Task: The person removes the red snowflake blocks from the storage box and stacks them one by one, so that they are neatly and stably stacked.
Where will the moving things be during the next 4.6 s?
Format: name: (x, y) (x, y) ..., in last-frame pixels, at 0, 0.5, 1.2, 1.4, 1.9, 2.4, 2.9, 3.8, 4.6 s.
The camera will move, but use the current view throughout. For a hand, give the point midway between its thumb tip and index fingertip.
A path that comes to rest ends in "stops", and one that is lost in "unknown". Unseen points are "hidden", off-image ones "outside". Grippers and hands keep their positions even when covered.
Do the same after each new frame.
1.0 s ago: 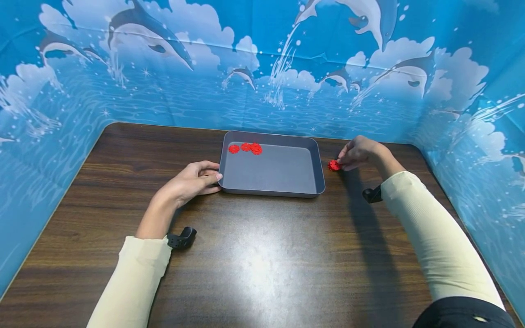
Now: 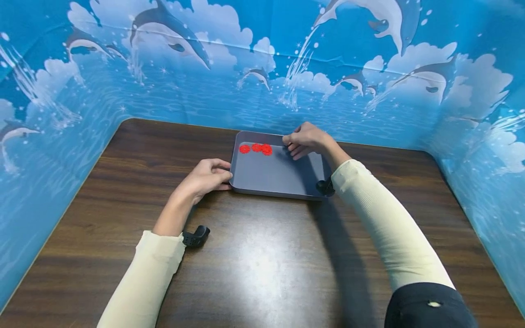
red snowflake block: (266, 149) (265, 148) (262, 152) (263, 153) (271, 153) (291, 147) (316, 144) (350, 160) (346, 167)
right hand: (279, 142) (263, 149) (260, 156) (261, 156) (268, 152) (288, 146) (314, 143) (349, 157) (347, 166)

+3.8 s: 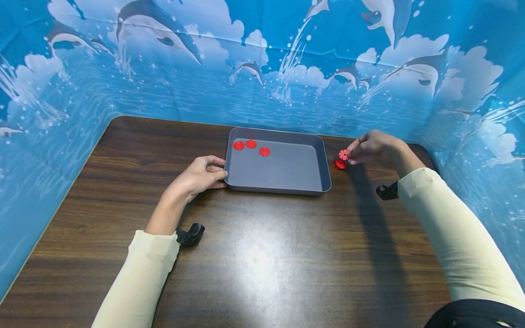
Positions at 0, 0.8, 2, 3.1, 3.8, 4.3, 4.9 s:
red snowflake block: (265, 151) (265, 151) (265, 151) (262, 152) (266, 152) (285, 143) (317, 142)
right hand: (343, 152) (342, 161) (292, 135) (256, 153) (261, 151) (281, 141) (314, 140)

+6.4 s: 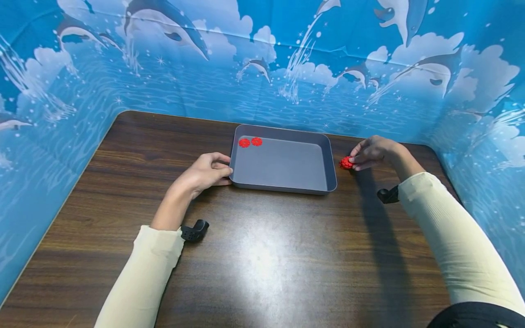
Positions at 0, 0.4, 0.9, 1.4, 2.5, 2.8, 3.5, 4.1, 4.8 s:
red snowflake block: (257, 141) (257, 141) (257, 141) (257, 141) (259, 152) (259, 152) (264, 149) (284, 145) (321, 143)
right hand: (346, 159) (346, 156) (328, 143) (289, 141) (253, 151) (254, 152) (260, 148) (279, 143) (316, 140)

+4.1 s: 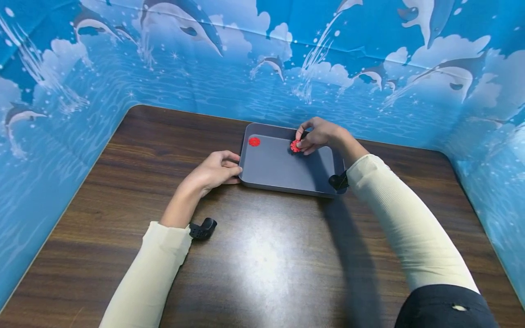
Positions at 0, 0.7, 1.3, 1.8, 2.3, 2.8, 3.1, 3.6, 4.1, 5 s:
red snowflake block: (295, 146) (333, 145) (358, 156) (360, 163) stops
right hand: (290, 144) (328, 142) (355, 152) (358, 160) (360, 157) (349, 139) (327, 131) (292, 129) (264, 137) (249, 148)

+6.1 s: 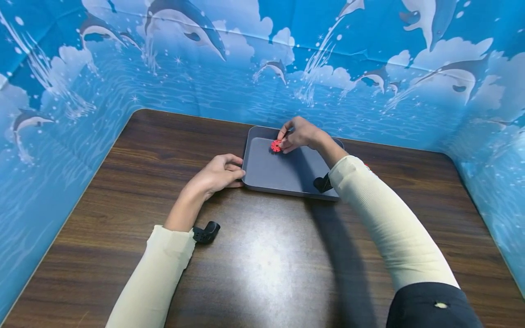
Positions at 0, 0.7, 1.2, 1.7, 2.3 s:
red snowflake block: (276, 146) (316, 141) (345, 144) (363, 158) (364, 166)
right hand: (273, 144) (312, 139) (342, 143) (362, 155) (362, 164)

